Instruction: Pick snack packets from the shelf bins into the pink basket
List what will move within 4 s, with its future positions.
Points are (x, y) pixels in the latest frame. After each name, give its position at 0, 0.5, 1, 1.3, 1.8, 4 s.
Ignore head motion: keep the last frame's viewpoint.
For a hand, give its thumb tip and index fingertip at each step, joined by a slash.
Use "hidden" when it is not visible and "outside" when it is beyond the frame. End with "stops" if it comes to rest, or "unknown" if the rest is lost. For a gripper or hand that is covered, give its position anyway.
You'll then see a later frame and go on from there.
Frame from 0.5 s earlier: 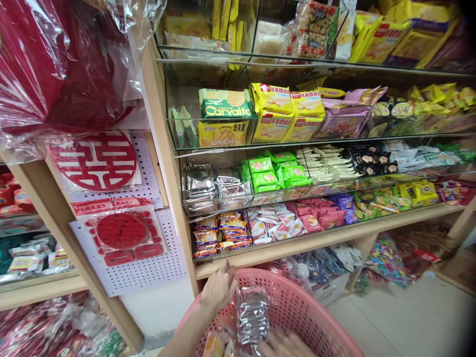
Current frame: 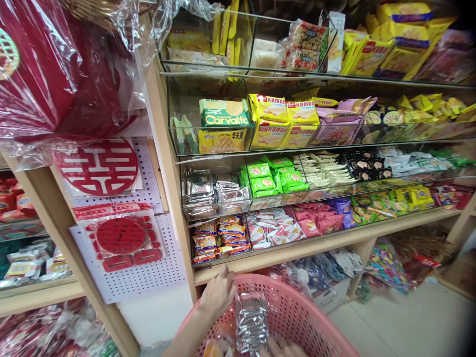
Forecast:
pink plastic basket: (268, 332) (263, 328) (258, 317) (256, 313) (257, 317) (260, 320)

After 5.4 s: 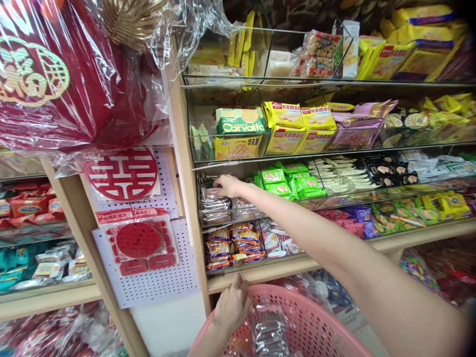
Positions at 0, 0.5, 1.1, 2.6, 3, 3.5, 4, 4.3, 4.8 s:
pink plastic basket: (280, 336) (291, 356) outside (290, 353) (290, 353) (288, 352) (281, 341) (283, 338) (279, 332)
silver snack packet: (214, 191) (220, 184) outside outside outside outside (274, 352) (274, 352) hidden
right hand: (215, 197)/(214, 190) (221, 189)/(222, 185) (295, 356)/outside outside outside outside outside (253, 234)/(257, 235) (223, 185)/(228, 180)

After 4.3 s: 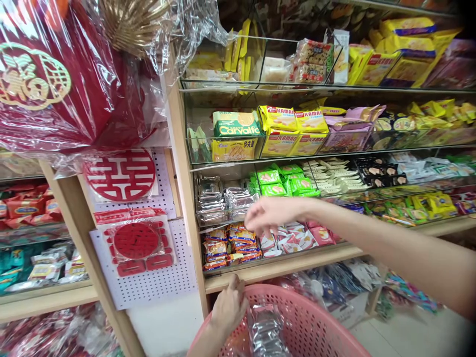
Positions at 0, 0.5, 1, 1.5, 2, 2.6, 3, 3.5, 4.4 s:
pink plastic basket: (278, 336) (275, 330) (277, 335) (281, 343) (287, 356) (285, 350) (286, 351) (286, 350) (280, 339)
silver snack packet: hidden hidden (211, 180) (223, 183) (286, 330) outside outside outside hidden
right hand: (248, 234)/(253, 235) (220, 186)/(225, 182) (216, 184)/(220, 181) (232, 175)/(231, 176) (291, 310)/(302, 322) (281, 347)/outside outside outside (263, 348)/(251, 323)

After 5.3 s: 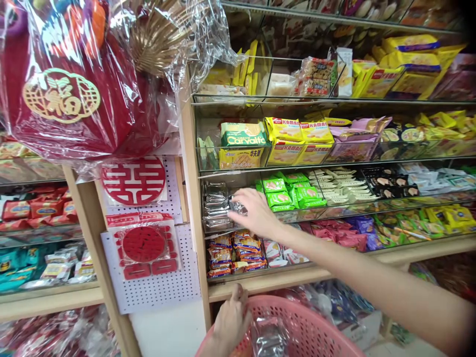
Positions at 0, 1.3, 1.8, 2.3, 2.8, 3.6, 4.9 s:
pink plastic basket: (280, 341) (280, 339) outside outside outside outside (273, 333)
silver snack packet: hidden hidden (235, 187) (283, 346) outside outside hidden
right hand: (231, 216)/(232, 206) (221, 184)/(225, 184) (244, 186)/(246, 186) (298, 338)/(308, 343) outside outside/(256, 354) (285, 315)/(281, 285)

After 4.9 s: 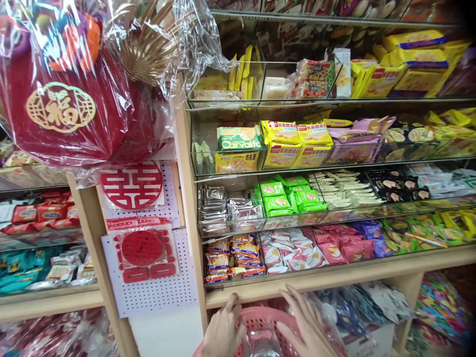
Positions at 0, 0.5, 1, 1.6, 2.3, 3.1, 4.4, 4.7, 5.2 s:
pink plastic basket: (271, 343) (267, 340) (269, 330) (267, 332) (273, 345) outside outside outside outside
silver snack packet: hidden hidden hidden hidden (222, 185) (271, 319) outside stops
right hand: (284, 324)/(280, 292) (292, 313)/(292, 295) (234, 218)/(230, 217) (221, 194)/(221, 184) (224, 181)/(223, 182) (285, 304)/(285, 310) outside/(265, 335) outside/(259, 332) (238, 224)/(235, 216)

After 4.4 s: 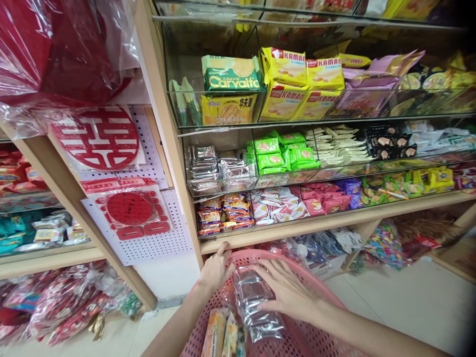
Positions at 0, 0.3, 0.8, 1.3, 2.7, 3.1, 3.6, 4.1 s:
pink plastic basket: (275, 315) (273, 308) (272, 296) (265, 286) (277, 310) (275, 309) (275, 305) (273, 300)
silver snack packet: hidden hidden hidden hidden (247, 268) (246, 276) (247, 278) (246, 274)
right hand: (260, 310)/(251, 269) (259, 309)/(245, 268) (228, 181)/(224, 174) (221, 157)/(221, 149) (255, 266)/(248, 264) (251, 274)/(248, 272) (249, 279)/(244, 270) (245, 271)/(243, 264)

